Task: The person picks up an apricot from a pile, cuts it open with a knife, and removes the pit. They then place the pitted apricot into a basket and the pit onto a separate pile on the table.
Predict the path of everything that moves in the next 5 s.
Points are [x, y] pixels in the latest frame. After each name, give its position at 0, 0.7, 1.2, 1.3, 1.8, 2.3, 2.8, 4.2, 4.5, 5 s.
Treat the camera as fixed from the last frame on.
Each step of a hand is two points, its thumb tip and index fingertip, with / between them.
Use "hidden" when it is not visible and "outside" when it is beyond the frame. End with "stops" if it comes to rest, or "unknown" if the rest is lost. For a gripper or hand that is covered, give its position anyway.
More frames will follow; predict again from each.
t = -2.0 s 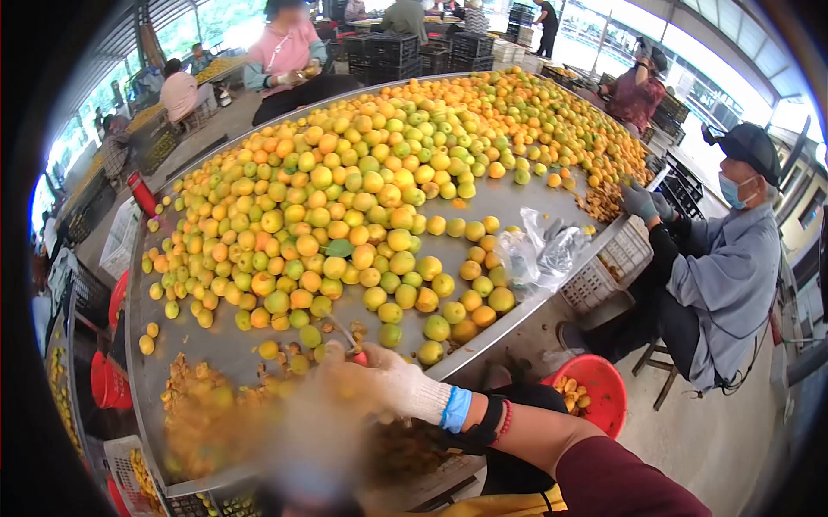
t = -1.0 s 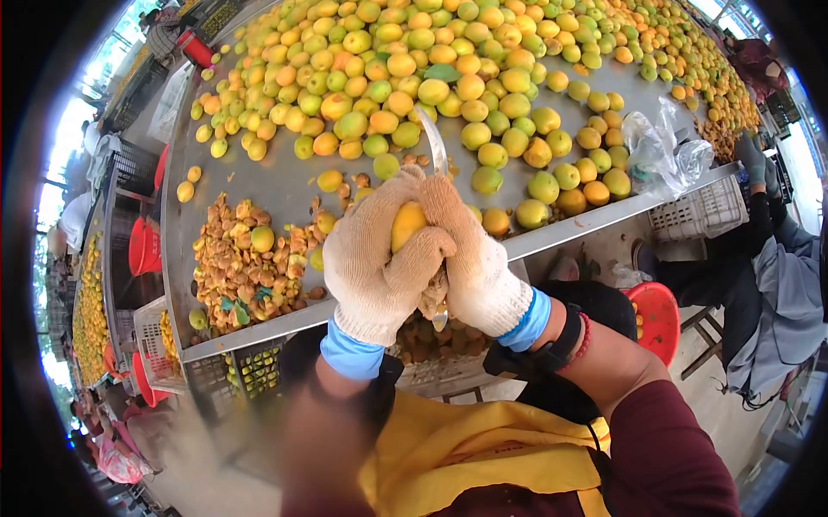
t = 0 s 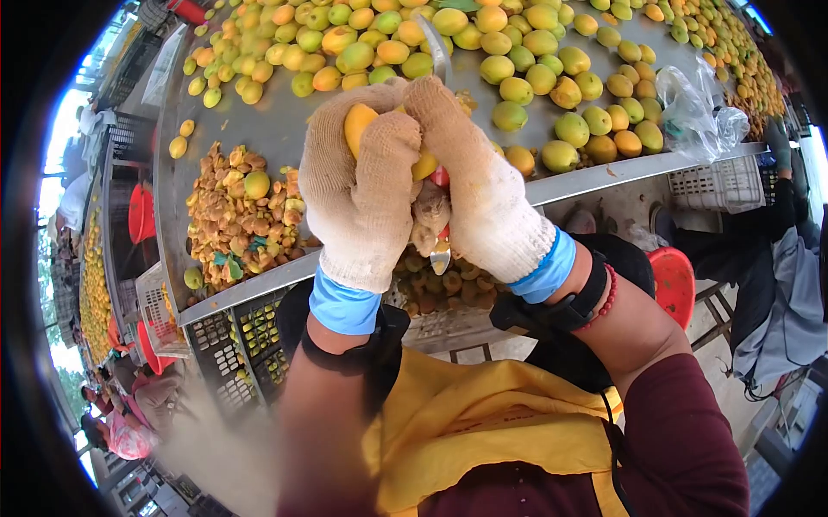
red-handled curved knife: [440, 80] [468, 118] [501, 112] [459, 126] [545, 111] [545, 87] [516, 90] [533, 74] [559, 90] [537, 99]
yellow-orange apricot: [382, 136] [441, 159] [479, 165] [458, 205] [408, 174] [468, 196] [466, 194] [386, 187] hidden hidden
brown apricot pit: hidden [444, 161] [478, 169] [469, 169] [404, 176] [356, 206] [356, 206] [356, 206] [356, 206] hidden
left hand: [390, 125]/[385, 103] [411, 166]/[411, 118] [422, 176]/[412, 135] [442, 183]/[439, 140] [365, 132]/[437, 131] [431, 143]/[478, 167] [441, 139]/[460, 158] [360, 166]/[389, 139] [333, 175]/[322, 161] [402, 156]/[391, 100]
right hand: [430, 106]/[399, 118] [461, 120]/[434, 167] [489, 127]/[456, 153] [452, 159]/[433, 182] [553, 62]/[499, 104] [544, 24]/[522, 57] [522, 26]/[505, 79] [510, 31]/[499, 56] [551, 43]/[513, 60] [541, 102]/[510, 162]

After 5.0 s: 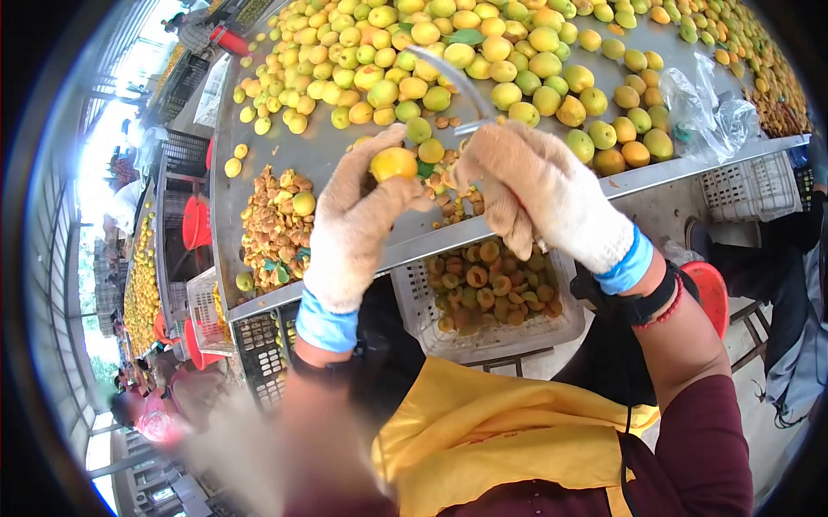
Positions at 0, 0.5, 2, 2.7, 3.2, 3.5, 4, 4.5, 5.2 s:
red-handled curved knife: [489, 125] [479, 158] [449, 193] [443, 215] [431, 204] [438, 209] [433, 199] [451, 199] [485, 197]
small orange apricot: [393, 165] [430, 173] [388, 174] [385, 182] [387, 176] [394, 176] [378, 169] [390, 162] [368, 157]
left hand: [401, 181]/[396, 136] [455, 186]/[445, 152] [387, 197]/[407, 142] [377, 194]/[404, 144] [401, 176]/[405, 154] [374, 166]/[401, 143] [348, 162]/[401, 138] [349, 147]/[408, 127] [360, 154]/[393, 119]
right hand: [485, 129]/[479, 180] [475, 164]/[482, 208] [450, 202]/[460, 242] [428, 231]/[445, 258] [414, 220]/[426, 229] [420, 222]/[439, 239] [417, 227]/[442, 238] [434, 216]/[451, 207] [455, 218]/[468, 237]

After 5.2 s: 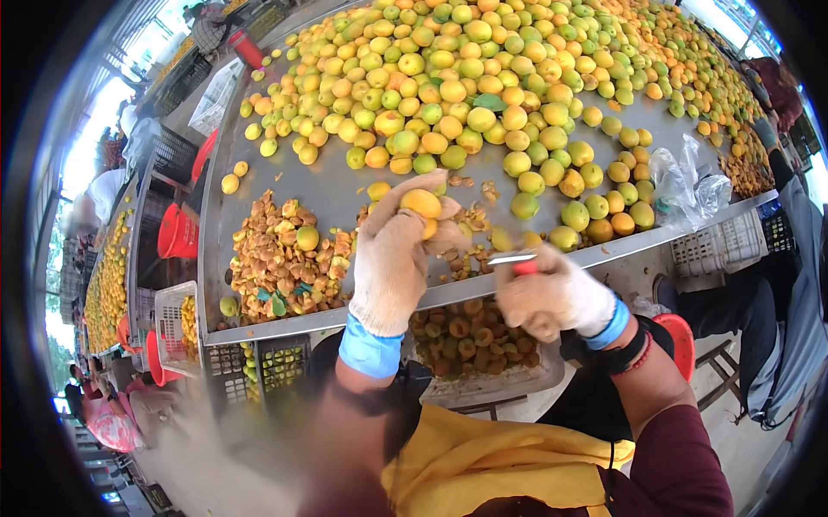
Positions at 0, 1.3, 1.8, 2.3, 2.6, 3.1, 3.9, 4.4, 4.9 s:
red-handled curved knife: [521, 261] [488, 226] [495, 226] [478, 214] [473, 214] [468, 222] [503, 190] [496, 199] [603, 166]
small orange apricot: [419, 211] [487, 249] [475, 260] [471, 236] [472, 235] [465, 236] [455, 236] hidden hidden
left hand: [418, 207]/[442, 178] [468, 229]/[478, 246] [463, 225]/[489, 237] [450, 214]/[465, 231] [452, 219]/[463, 240] [464, 231]/[445, 252] [442, 218]/[461, 230] [457, 260]/[461, 270] [468, 245]/[443, 235]
right hand: [498, 277]/[502, 293] [476, 274]/[473, 235] [475, 278]/[472, 229] [462, 252]/[476, 217] [462, 254]/[480, 231] [467, 253]/[477, 245] [484, 223]/[479, 219] [495, 223]/[487, 221] [585, 179]/[572, 184]

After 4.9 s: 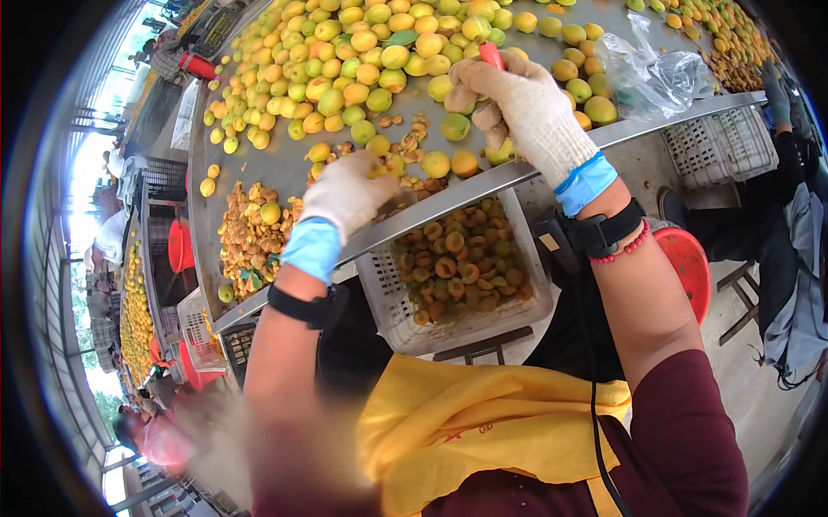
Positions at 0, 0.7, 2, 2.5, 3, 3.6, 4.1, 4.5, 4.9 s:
red-handled curved knife: [489, 54] [587, 28] [404, 167] [380, 155] [376, 145] [359, 188] [355, 161] stops
green-yellow apricot: hidden hidden [375, 179] [354, 166] [313, 152] [314, 165] [309, 147] [325, 148] [329, 147]
left hand: [390, 179]/[371, 177] [455, 76]/[432, 86] [315, 157]/[390, 139] [312, 142]/[357, 138] [293, 132]/[333, 128] [269, 153]/[338, 123] [253, 153]/[317, 109] [292, 141]/[341, 121] [291, 138]/[342, 124]
right hand: [465, 74]/[462, 85] [583, 28]/[554, 57] [412, 176]/[420, 243] [395, 148]/[392, 236] [376, 154]/[373, 189] [349, 202]/[369, 222] [347, 173]/[362, 207] [344, 184]/[364, 221] [352, 179]/[372, 215]

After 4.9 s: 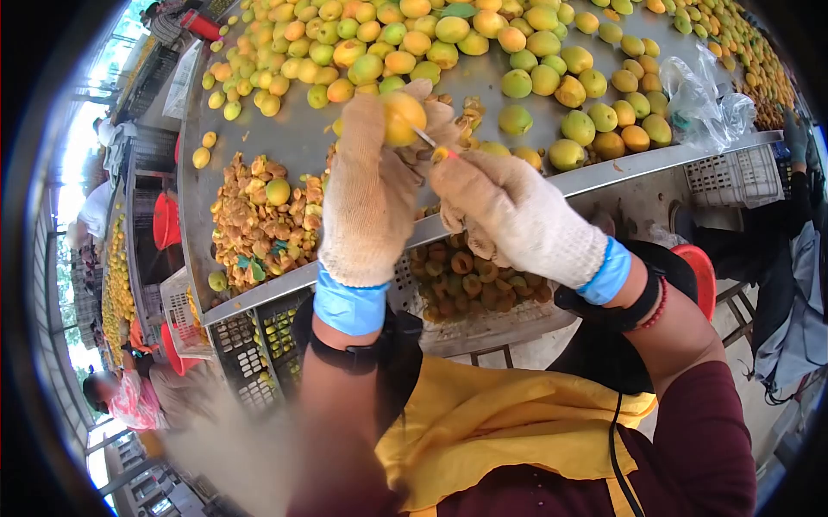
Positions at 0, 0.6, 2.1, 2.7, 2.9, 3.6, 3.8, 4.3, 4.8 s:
red-handled curved knife: [439, 151] [446, 141] [445, 160] [448, 146] [456, 156] [475, 95] [480, 102] [473, 88] [487, 78]
green-yellow apricot: [400, 119] [401, 117] [405, 128] [414, 117] [408, 109] [483, 162] [478, 176] [463, 158] [454, 147]
left hand: [353, 98]/[416, 93] [418, 116]/[433, 120] [351, 108]/[437, 103] [440, 132]/[442, 102] [443, 110]/[436, 82] [519, 178]/[476, 117] [518, 193]/[480, 135] [508, 167]/[474, 119] [503, 157]/[470, 117]
right hand: [440, 167]/[446, 214] [443, 158]/[457, 211] [444, 184]/[462, 169] [450, 166]/[472, 224] [458, 167]/[460, 206] [476, 122]/[482, 162] [472, 140]/[462, 169] [472, 142]/[463, 142] [461, 137]/[441, 134]

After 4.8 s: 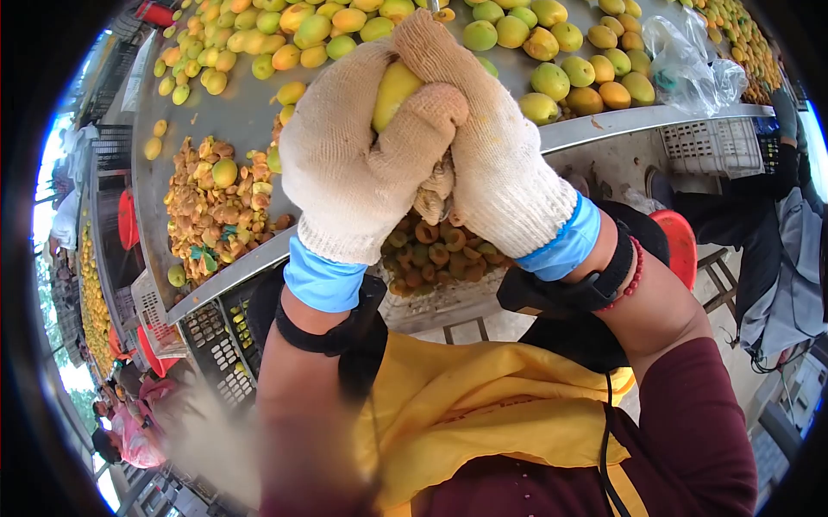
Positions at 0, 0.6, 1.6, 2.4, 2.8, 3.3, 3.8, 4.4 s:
red-handled curved knife: [439, 16] [445, 18] [568, 41] [459, 107] [426, 65] [602, 25] [674, 32] outside
green-yellow apricot: [397, 96] [396, 82] [402, 119] [442, 134] [396, 114] [383, 139] hidden hidden
brown apricot pit: hidden [401, 83] [399, 119] [310, 182] [310, 182] hidden hidden hidden
left hand: [458, 101]/[416, 58] [308, 50]/[362, 45] [351, 85]/[427, 95] [399, 74]/[452, 88] [365, 71]/[418, 94] [385, 145]/[384, 119] outside [514, 79]/outside
right hand: [407, 83]/[385, 84] [414, 50]/[379, 83] outside outside outside outside outside outside/[577, 70]

